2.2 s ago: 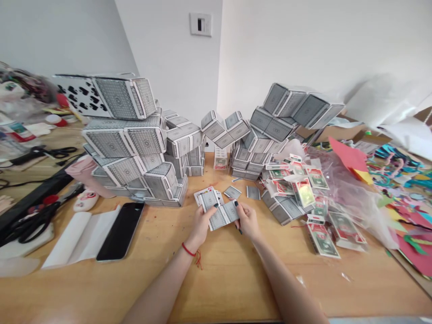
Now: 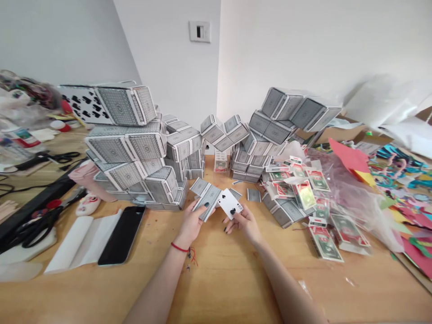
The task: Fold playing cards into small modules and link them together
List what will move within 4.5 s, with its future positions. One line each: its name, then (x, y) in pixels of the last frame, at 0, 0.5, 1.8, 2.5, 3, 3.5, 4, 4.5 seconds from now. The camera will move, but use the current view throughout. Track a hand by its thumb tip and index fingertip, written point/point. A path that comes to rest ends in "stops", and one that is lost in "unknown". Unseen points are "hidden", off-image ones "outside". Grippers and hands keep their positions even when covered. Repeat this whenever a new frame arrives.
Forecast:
linked folded grey card module: (207, 197) (211, 199) (223, 220) (225, 220) (225, 222) (224, 223) (225, 222) (223, 220)
black spade number card: (229, 203) (230, 208) (239, 213) (238, 214) (236, 214) (235, 215) (236, 215) (234, 210)
left hand: (208, 206)/(207, 199) (213, 208)/(212, 200) (213, 215)/(211, 207) (215, 217)/(212, 209) unknown
right hand: (233, 213)/(235, 209) (235, 208)/(234, 211) (243, 207)/(243, 215) (238, 208)/(237, 215) (237, 209)/(235, 217) stops

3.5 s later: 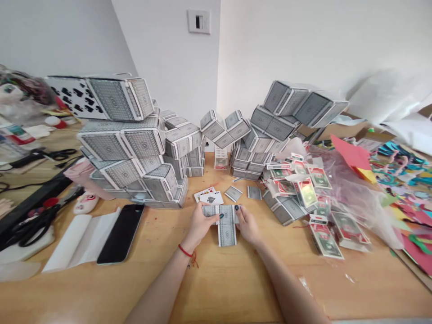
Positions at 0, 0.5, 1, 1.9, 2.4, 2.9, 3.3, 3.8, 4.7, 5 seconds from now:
linked folded grey card module: (224, 221) (225, 220) (223, 218) (224, 221) (223, 216) (224, 219) (225, 220) (226, 219) (225, 228) (225, 231)
left hand: (221, 216)/(211, 207) (220, 215)/(211, 207) (219, 213)/(210, 204) (219, 214)/(210, 207) (218, 212)/(208, 205) (219, 213)/(210, 207) (220, 214)/(211, 208) (221, 212)/(211, 207) (226, 217)/(224, 213) (224, 214)/(221, 214)
right hand: (237, 209)/(235, 216) (238, 208)/(236, 215) (236, 209)/(236, 217) (233, 213)/(231, 219) (231, 212)/(228, 206) (232, 209)/(220, 211) (233, 208)/(224, 215) (233, 207)/(233, 220) (229, 220)/(221, 219) (225, 219)/(221, 221)

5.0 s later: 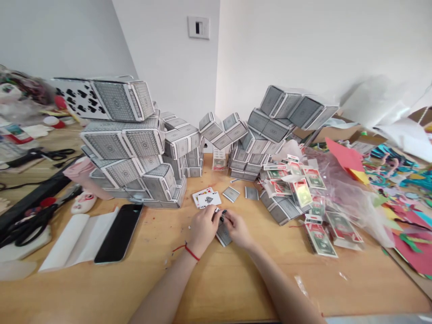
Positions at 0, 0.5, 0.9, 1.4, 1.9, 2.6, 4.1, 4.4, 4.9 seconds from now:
linked folded grey card module: (222, 230) (225, 230) (215, 230) (210, 220) (208, 193) (203, 192) (206, 193) (209, 200) (203, 202)
ace of spades card: (209, 199) (209, 199) (209, 199) (210, 197) (232, 191) (222, 204) (222, 211) (227, 211) (222, 213)
left hand: (221, 213)/(219, 214) (219, 211)/(219, 215) (214, 211)/(208, 218) (207, 204)/(203, 210) (204, 204)/(203, 197) (204, 204)/(201, 202) (210, 204)/(207, 201) (205, 202)/(206, 196) (194, 199)/(192, 191)
right hand: (222, 218)/(219, 220) (223, 217)/(220, 221) (227, 207)/(224, 214) (218, 199)/(221, 203) (238, 200)/(238, 202) (228, 213)/(227, 207) (227, 213)/(228, 219) (233, 209)/(228, 208) (227, 210)/(221, 210)

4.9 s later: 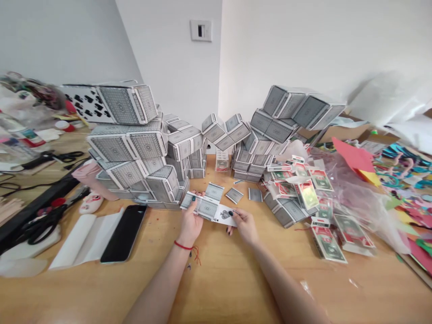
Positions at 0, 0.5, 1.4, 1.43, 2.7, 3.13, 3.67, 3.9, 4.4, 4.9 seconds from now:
linked folded grey card module: (206, 203) (202, 209) (208, 210) (208, 210) (212, 207) (212, 219) (206, 225) (207, 227) stops
ace of spades card: (225, 215) (216, 226) (218, 227) (218, 227) (220, 223) (227, 216) (222, 222) stops
left hand: (198, 200)/(195, 192) (186, 196)/(190, 192) (197, 199)/(196, 193) stops
right hand: (230, 212)/(225, 212) (219, 225)/(216, 227) (218, 223)/(216, 226) (218, 223)/(216, 226) (223, 218)/(217, 220) (230, 227)/(225, 204) (222, 223)/(222, 227) stops

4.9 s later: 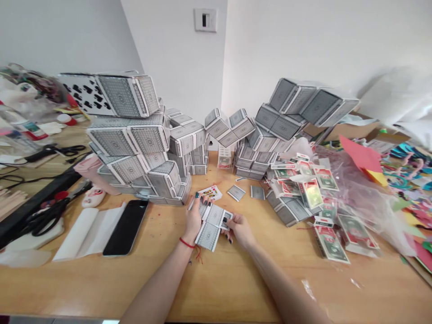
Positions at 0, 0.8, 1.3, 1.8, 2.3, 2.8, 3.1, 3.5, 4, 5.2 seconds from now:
linked folded grey card module: (211, 225) (205, 205) (207, 209) (209, 206) (212, 199) (213, 198) (215, 200) (214, 205) (200, 220) (197, 222)
ace of spades card: (226, 221) (216, 218) (215, 222) (218, 220) (222, 213) (229, 209) (227, 214) (228, 214) (216, 221) (219, 222)
left hand: (201, 196)/(203, 201) (191, 193)/(192, 187) (193, 193)/(195, 192) (197, 195)/(197, 188) (216, 204)/(213, 191) (218, 209)/(217, 197) (214, 202)/(214, 195) (206, 198)/(212, 192) (203, 207)/(203, 201) (199, 212)/(200, 202)
right hand: (222, 219)/(225, 224) (226, 220)/(222, 207) (219, 221)/(217, 229) (221, 219)/(220, 228) (226, 215)/(223, 219) (230, 214)/(227, 215) (225, 214)/(225, 218) (228, 216)/(222, 210) (220, 217)/(218, 222) (222, 223)/(224, 228)

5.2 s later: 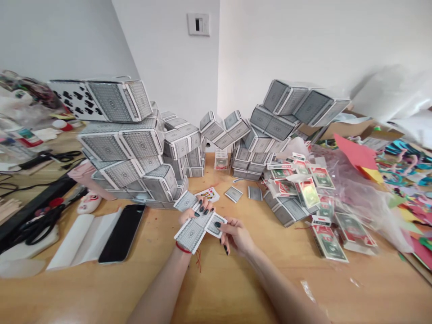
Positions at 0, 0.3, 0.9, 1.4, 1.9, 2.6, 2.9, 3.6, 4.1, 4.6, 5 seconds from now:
linked folded grey card module: (194, 225) (187, 219) (198, 213) (210, 205) (204, 194) (206, 194) (206, 196) (210, 199) (200, 203) stops
ace of spades card: (216, 225) (221, 219) (233, 201) (231, 204) (232, 203) (228, 209) (226, 213) (227, 214) (217, 220) stops
left hand: (196, 215)/(197, 205) (192, 201)/(193, 199) (192, 196)/(204, 202) (208, 202)/(213, 202) (200, 201)/(200, 199) (205, 201)/(204, 200) (205, 201)/(204, 200) (207, 203)/(207, 195) (200, 202)/(195, 191) (196, 201)/(192, 190) (200, 202)/(195, 190)
right hand: (218, 226)/(221, 231) (229, 222)/(230, 226) (242, 208)/(236, 204) (229, 214)/(226, 214) (239, 206)/(241, 201) (231, 212)/(233, 214) (228, 215)/(229, 216) (228, 214)/(228, 216) (221, 221)/(219, 222) stops

